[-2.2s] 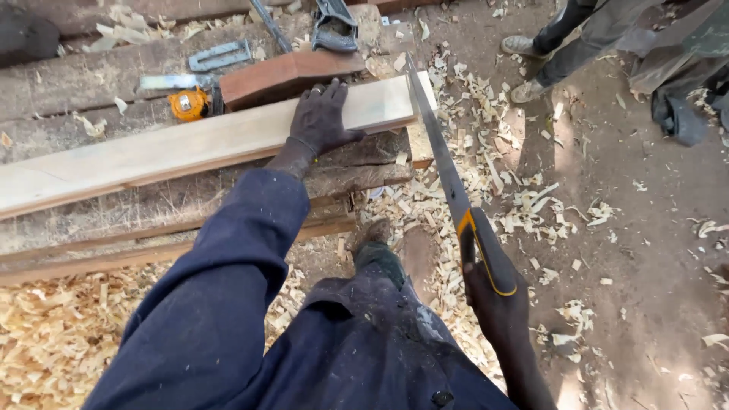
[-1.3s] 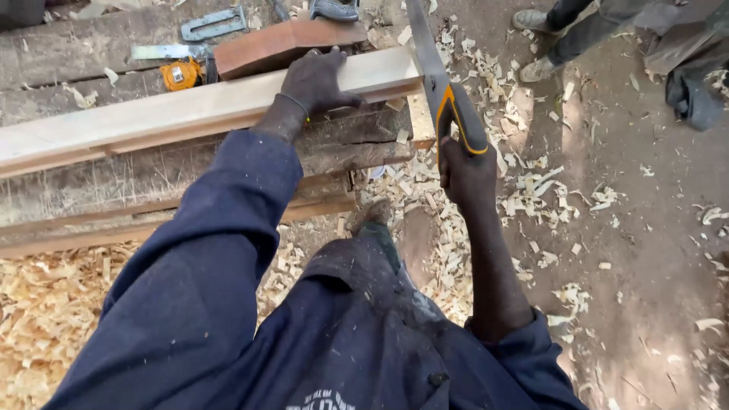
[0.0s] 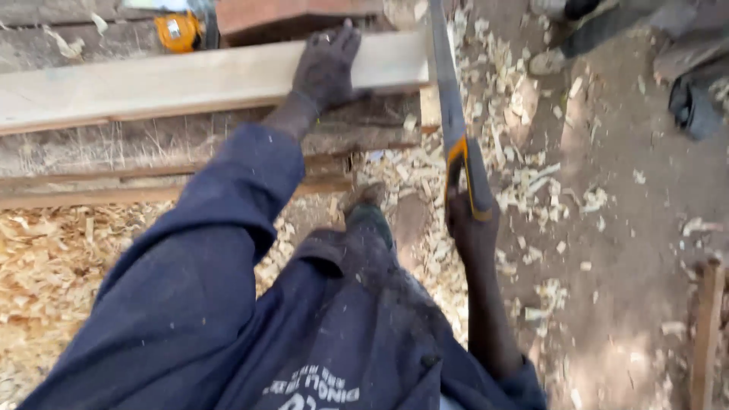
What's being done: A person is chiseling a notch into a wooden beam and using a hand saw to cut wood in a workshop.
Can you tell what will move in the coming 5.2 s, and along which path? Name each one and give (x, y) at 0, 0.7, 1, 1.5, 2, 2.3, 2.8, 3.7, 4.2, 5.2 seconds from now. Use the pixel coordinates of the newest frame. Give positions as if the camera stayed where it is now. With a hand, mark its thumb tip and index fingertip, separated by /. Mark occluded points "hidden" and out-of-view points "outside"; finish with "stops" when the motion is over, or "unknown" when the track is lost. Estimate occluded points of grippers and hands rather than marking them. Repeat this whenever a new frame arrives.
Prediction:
hand saw with orange and black handle: (453, 120) (456, 73) (458, 74) (458, 75) (458, 76) (458, 75) (457, 77) (455, 76) (456, 76) (452, 68)
long pale wooden beam: (222, 80) (224, 88) (229, 86) (226, 87) (223, 87) (220, 88) (218, 89) (215, 88) (214, 88) (186, 93)
right hand: (453, 196)/(457, 224) (463, 142)/(462, 164) (463, 144)/(460, 166) (463, 143)/(461, 165) (461, 143)/(460, 163) (462, 144)/(460, 166) (462, 144)/(460, 167) (457, 142)/(450, 169) stops

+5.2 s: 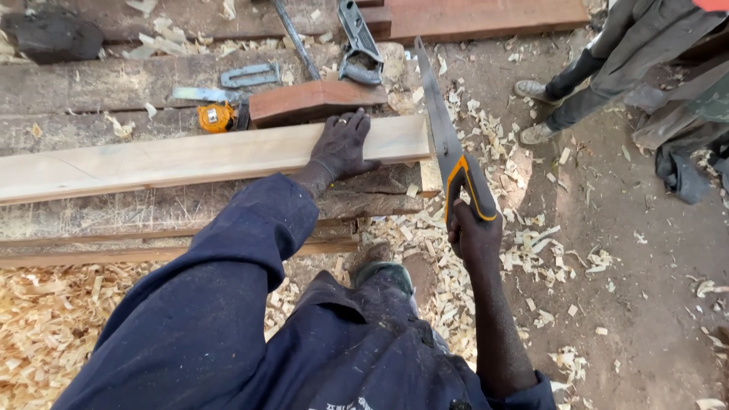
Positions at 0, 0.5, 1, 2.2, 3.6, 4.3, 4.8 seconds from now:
hand saw with orange and black handle: (448, 142) (447, 138) (445, 133) (448, 141) (446, 104) (451, 139) (441, 110)
long pale wooden beam: (216, 157) (190, 151) (190, 151) (216, 155) (223, 146) (219, 150) (223, 160)
left hand: (382, 168)/(369, 119) (397, 55)/(367, 19) (396, 49)/(366, 21) (411, 167)/(401, 113) (404, 163)/(398, 112) stops
right hand: (456, 204)/(453, 225) (452, 207)/(450, 230) (457, 207)/(451, 222) (456, 203)/(453, 225) (457, 169)/(461, 161) (472, 215)/(475, 183) (457, 129)/(456, 138)

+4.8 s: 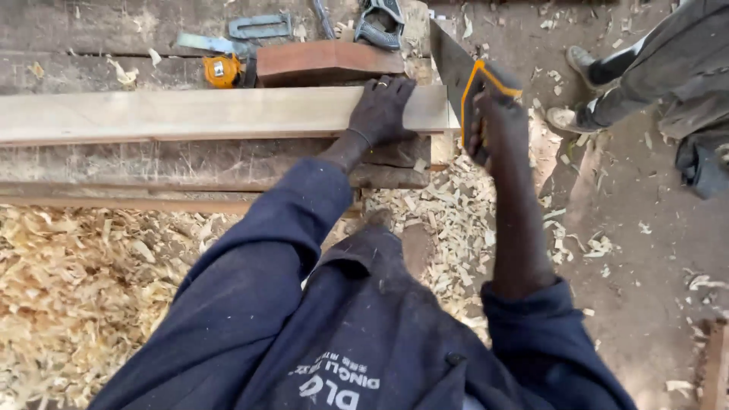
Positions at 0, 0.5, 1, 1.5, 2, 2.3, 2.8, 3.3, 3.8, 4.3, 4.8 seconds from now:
hand saw with orange and black handle: (461, 77) outside outside outside stops
reddish wooden mallet block: (328, 61) (328, 61) (328, 61) (328, 61) (328, 61) (328, 61) (318, 57) (322, 61) (372, 67) (424, 33) (483, 87)
slotted metal plane blade used as chisel: (260, 26) (260, 26) (260, 26) (260, 26) (260, 26) (260, 26) (271, 32) (263, 12) (255, 12) outside (336, 25)
long pale wooden beam: (228, 113) (214, 115) (178, 120) (220, 132) (210, 128) (222, 131) stops
left hand: (416, 131)/(415, 76) (414, 130)/(414, 75) (415, 122)/(409, 80) (402, 110)/(404, 82) (412, 121)/(411, 77) (384, 60)/(383, 50) (259, 36)/(256, 29) (251, 23)/(245, 10) (244, 31)/(241, 30) outside (324, 2)/outside
right hand: (476, 100)/(474, 110) (453, 36)/(457, 56) outside outside (358, 24)/outside (357, 26)/outside (339, 63)/(347, 29) (353, 77)/(353, 38) (391, 107)/(414, 73) (429, 84)/(461, 62) (451, 138)/(491, 130)

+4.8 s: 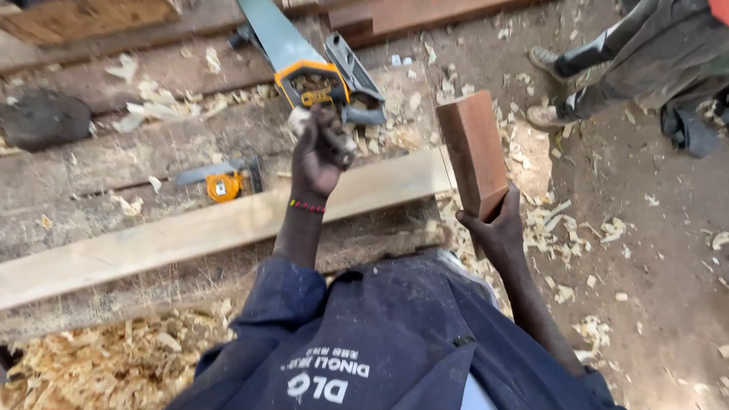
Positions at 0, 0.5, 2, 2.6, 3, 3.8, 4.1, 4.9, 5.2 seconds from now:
reddish wooden mallet block: (475, 157) (542, 198) (542, 189) (561, 181) (515, 196) (553, 204) (552, 197) (567, 203) (570, 199)
slotted metal plane blade used as chisel: (325, 134) (486, 104) (488, 147) (479, 153) (469, 150) (452, 88) (497, 106) (492, 134) (492, 134)
left hand: (309, 120)/(322, 109) (494, 85)/(497, 94) (513, 145)/(502, 152) (502, 152)/(494, 157) (494, 161)/(488, 158) (447, 74)/(450, 85) (506, 96)/(504, 103) (512, 129)/(504, 139) (511, 131)/(503, 138)
right hand: (459, 214)/(493, 193) (527, 239)/(531, 238) (539, 224)/(540, 214) (559, 218)/(550, 219) (518, 237)/(515, 243) (546, 221)/(536, 226) (545, 223)/(540, 228) (559, 227)/(554, 233) (564, 222)/(556, 228)

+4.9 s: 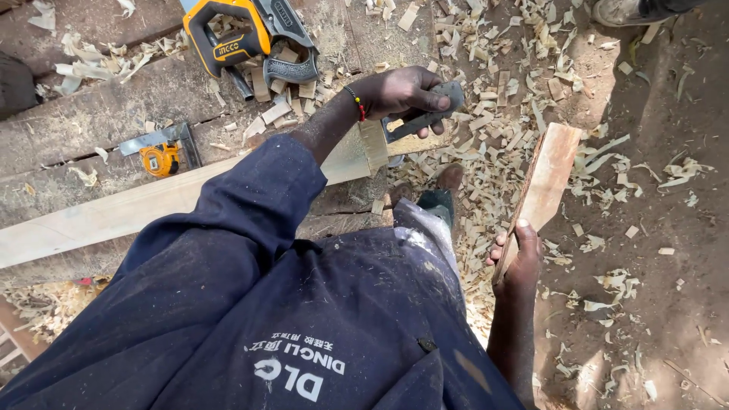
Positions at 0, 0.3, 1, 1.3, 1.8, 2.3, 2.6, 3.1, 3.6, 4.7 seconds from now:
reddish wooden mallet block: (542, 191) (546, 187) (472, 180) (640, 211) (514, 166) (523, 170) (515, 186) (527, 191) (558, 192) (482, 204)
slotted metal plane blade used as chisel: (424, 112) (424, 113) (413, 119) (414, 118) (402, 126) (400, 128) (387, 130) (409, 121) (403, 141) (394, 160)
left hand: (451, 106)/(457, 109) (450, 108)/(455, 109) (443, 113)/(439, 117) (442, 114)/(439, 116) (433, 122)/(432, 122) (415, 126)/(398, 131) (405, 112)/(393, 128) (422, 119)/(420, 120) (419, 138)/(415, 135) (413, 152)/(398, 153)
right hand: (522, 223)/(516, 228) (527, 218)/(520, 222) (455, 247)/(472, 226) (589, 225)/(573, 208) (463, 231)/(468, 217) (488, 225)/(497, 214) (488, 231)/(494, 225) (494, 237)/(501, 237) (524, 243)/(530, 237) (454, 267)/(474, 255)

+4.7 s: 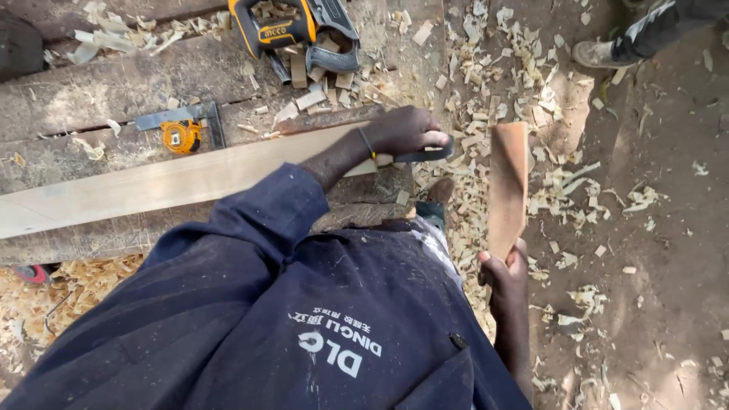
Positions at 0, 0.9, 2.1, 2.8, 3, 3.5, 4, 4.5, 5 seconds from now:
hand saw with orange and black handle: (271, 20) (271, 20) outside (478, 97) (488, 137) (458, 152) (443, 205) (442, 270) (429, 202)
reddish wooden mallet block: (508, 194) (375, 131) (229, 71) stops
slotted metal plane blade used as chisel: (425, 150) (216, 60) (169, 83) stops
long pale wooden beam: (196, 180) (196, 180) (192, 184) (210, 173) (211, 169) (209, 162) (195, 153) (202, 149) (200, 146)
left hand: (448, 141)/(430, 144) (192, 42)/(194, 43) (318, 182)/(312, 139) (344, 178)/(337, 133) (346, 177)/(338, 131) (359, 178)/(342, 115) (360, 172)/(339, 107) (357, 173)/(334, 106) (352, 173)/(335, 108)
right hand: (483, 250)/(499, 241) (371, 210)/(409, 176) (270, 35)/(256, 12) (471, 168)/(475, 177) (479, 205)/(481, 212) (462, 227)/(465, 231) (451, 283)/(453, 286) (451, 347)/(450, 353) (434, 287)/(436, 282)

